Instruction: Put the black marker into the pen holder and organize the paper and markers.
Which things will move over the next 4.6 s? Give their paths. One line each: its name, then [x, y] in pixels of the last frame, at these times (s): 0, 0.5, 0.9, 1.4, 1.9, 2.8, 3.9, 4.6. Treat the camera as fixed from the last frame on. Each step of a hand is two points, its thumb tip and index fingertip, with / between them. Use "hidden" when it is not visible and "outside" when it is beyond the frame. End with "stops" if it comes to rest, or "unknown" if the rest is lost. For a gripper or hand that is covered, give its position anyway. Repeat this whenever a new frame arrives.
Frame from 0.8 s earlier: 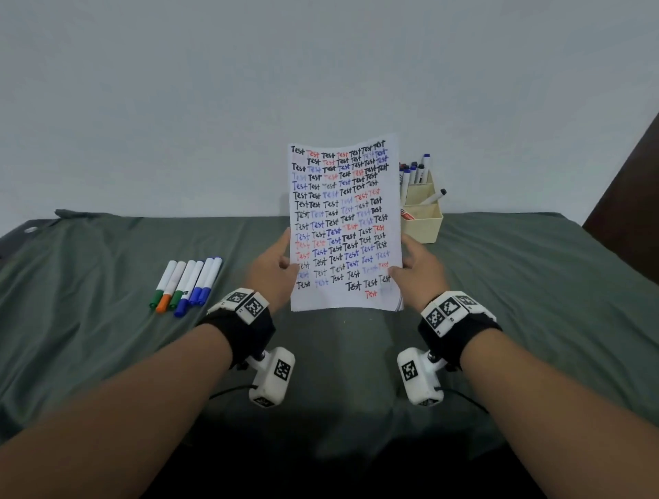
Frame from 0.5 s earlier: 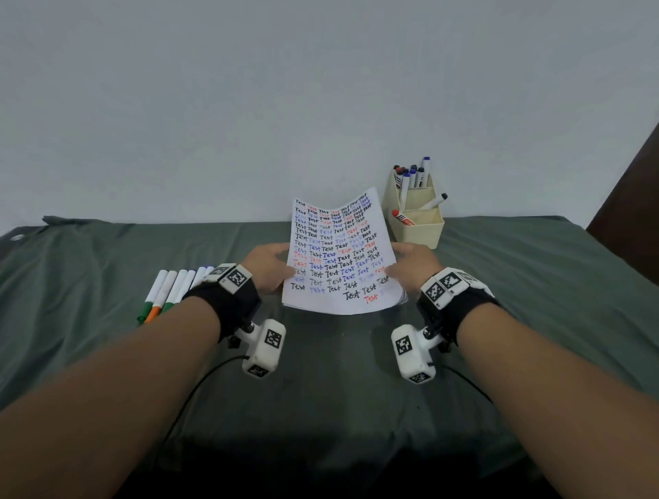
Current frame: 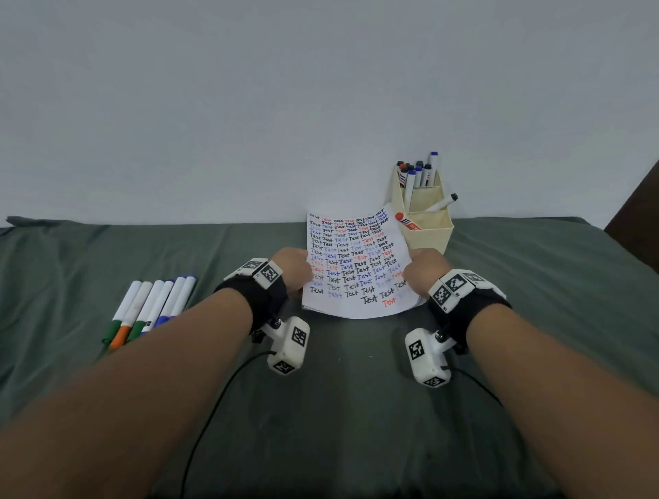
bunch of white markers with green, orange and blue caps: [150, 309] [150, 309] [150, 309] [150, 309] [160, 298] [175, 285] [335, 255] [382, 293]
left hand: [305, 273]/[311, 266] [301, 272]/[305, 274] [297, 278]/[304, 278] [303, 275]/[291, 258] [178, 306]/[174, 309] [171, 312]/[163, 260] [334, 277]/[333, 226] [384, 277]/[354, 258]
right hand: [412, 270]/[406, 268] [396, 279]/[403, 278] [401, 272]/[402, 278] [383, 284]/[397, 273] [310, 341]/[322, 292] [318, 330]/[336, 291] [401, 313]/[428, 281] [397, 320]/[419, 288]

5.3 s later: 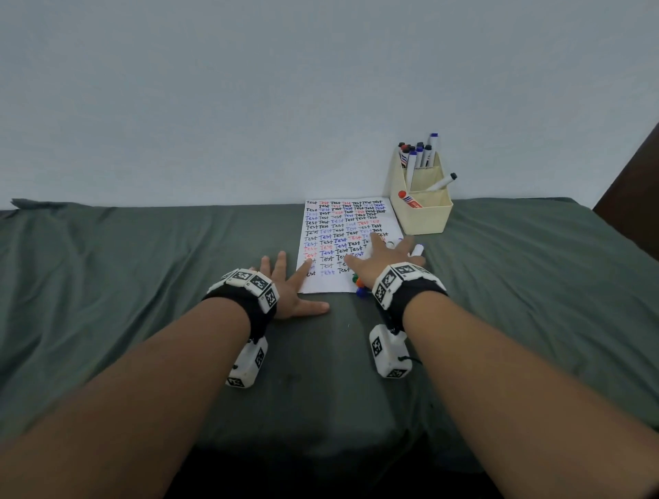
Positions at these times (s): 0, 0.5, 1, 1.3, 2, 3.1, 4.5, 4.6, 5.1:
bunch of white markers with green, orange and blue caps: [386, 268] [401, 252] [435, 246] [435, 255] [433, 260] [435, 252] [434, 252] [433, 252] [438, 247]
right hand: [347, 259]/[374, 235] [384, 272]/[380, 246] [424, 259]/[418, 240] [423, 254]/[426, 239] [412, 255]/[428, 233] [412, 261]/[416, 233] [420, 251]/[426, 232] [419, 252]/[426, 233] [402, 277]/[389, 260]

